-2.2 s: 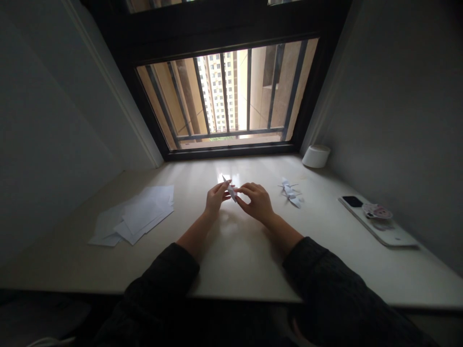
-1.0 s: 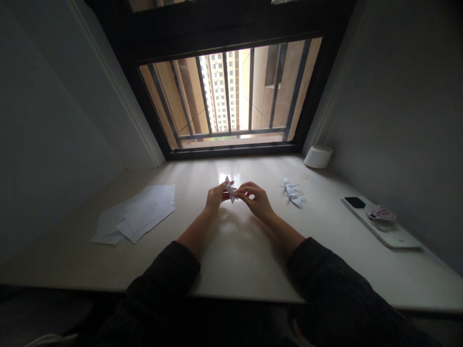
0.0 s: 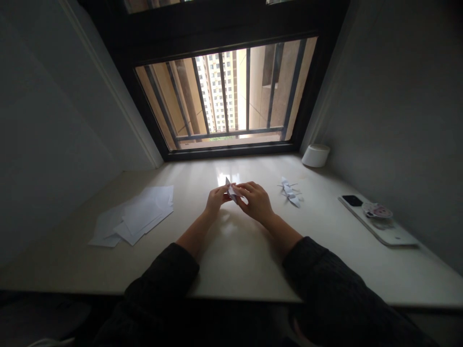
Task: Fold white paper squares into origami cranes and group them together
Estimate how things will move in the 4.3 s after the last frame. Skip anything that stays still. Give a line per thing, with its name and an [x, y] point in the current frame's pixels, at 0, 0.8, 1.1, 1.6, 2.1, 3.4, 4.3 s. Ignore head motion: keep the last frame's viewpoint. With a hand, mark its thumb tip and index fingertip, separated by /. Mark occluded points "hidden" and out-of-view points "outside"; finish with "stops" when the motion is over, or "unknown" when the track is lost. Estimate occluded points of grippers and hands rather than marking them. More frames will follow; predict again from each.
left hand: [230, 185]/[235, 185] [230, 186]/[235, 186] [232, 186]/[238, 188] [229, 188]/[235, 186] [224, 187]/[232, 186] [241, 194]/[229, 174] [236, 192]/[227, 175]
right hand: [236, 197]/[231, 189] [241, 194]/[237, 191] [242, 193]/[239, 186] [239, 194]/[238, 193] [238, 194]/[236, 191] [245, 188]/[246, 189] [238, 194]/[235, 181]

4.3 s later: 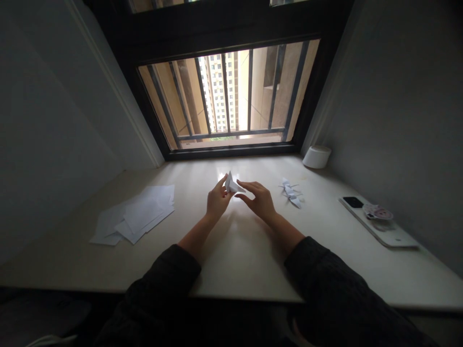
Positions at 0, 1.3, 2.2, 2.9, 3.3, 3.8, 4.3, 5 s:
left hand: [237, 192]/[229, 175] [238, 193]/[236, 183] [235, 192]/[235, 181] [231, 186]/[232, 181] [238, 192]/[235, 182] [237, 190]/[236, 181] [239, 193]/[238, 182] [238, 194]/[240, 189]
right hand: [239, 194]/[237, 181] [242, 193]/[237, 190] [240, 194]/[237, 191] [239, 191]/[237, 183] stops

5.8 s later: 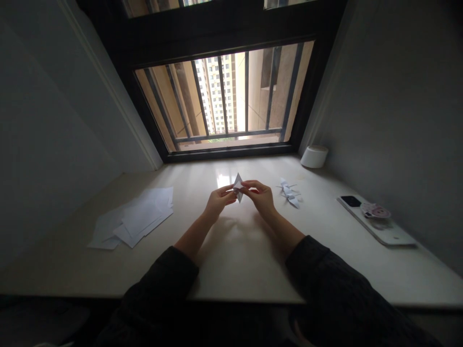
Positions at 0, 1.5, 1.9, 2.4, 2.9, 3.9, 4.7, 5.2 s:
right hand: [241, 189]/[242, 184] [241, 192]/[240, 187] [240, 192]/[239, 188] [240, 191]/[239, 187] [240, 191]/[240, 187] [240, 191]/[240, 190] [238, 192]/[237, 193] [237, 192]/[235, 196]

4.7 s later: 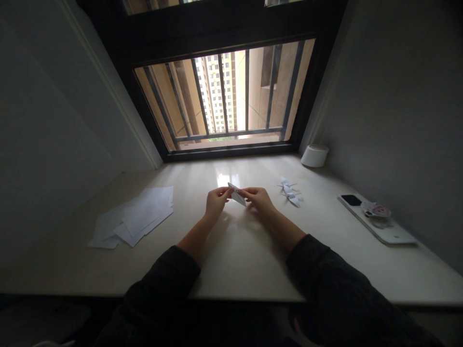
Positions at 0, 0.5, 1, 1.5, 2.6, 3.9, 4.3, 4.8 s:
left hand: [234, 189]/[235, 190] [233, 188]/[235, 190] [233, 187]/[235, 187] [232, 187]/[232, 186] [226, 183]/[229, 186] [226, 183]/[230, 185] [235, 188]/[237, 191] [230, 185]/[231, 186]
right hand: [238, 191]/[237, 192] [237, 192]/[235, 196] [236, 193]/[236, 199] [236, 195]/[238, 200] [232, 199]/[232, 201] [231, 199]/[233, 202] [233, 196]/[233, 199] [233, 195]/[233, 199]

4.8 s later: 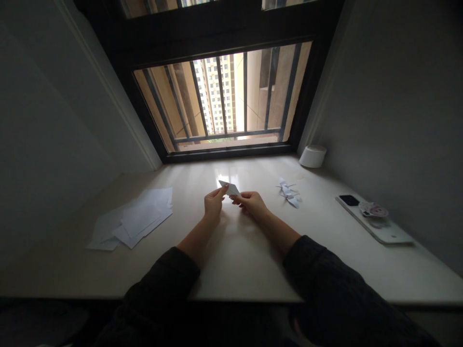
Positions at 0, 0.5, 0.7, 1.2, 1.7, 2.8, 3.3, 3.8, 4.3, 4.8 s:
left hand: [229, 186]/[230, 187] [225, 184]/[226, 186] [224, 183]/[226, 186] [223, 184]/[224, 184] [229, 186]/[231, 185] [227, 185]/[229, 186] [235, 192]/[234, 195] [237, 193]/[238, 196] [230, 190]/[231, 195] [232, 189]/[230, 184]
right hand: [232, 196]/[232, 200] [232, 195]/[236, 201] [232, 194]/[235, 201] [231, 196]/[230, 191] [231, 197]/[232, 203] [237, 191]/[237, 196] [238, 189]/[237, 193] [241, 187]/[238, 192] [236, 195]/[235, 185] [237, 195]/[234, 185]

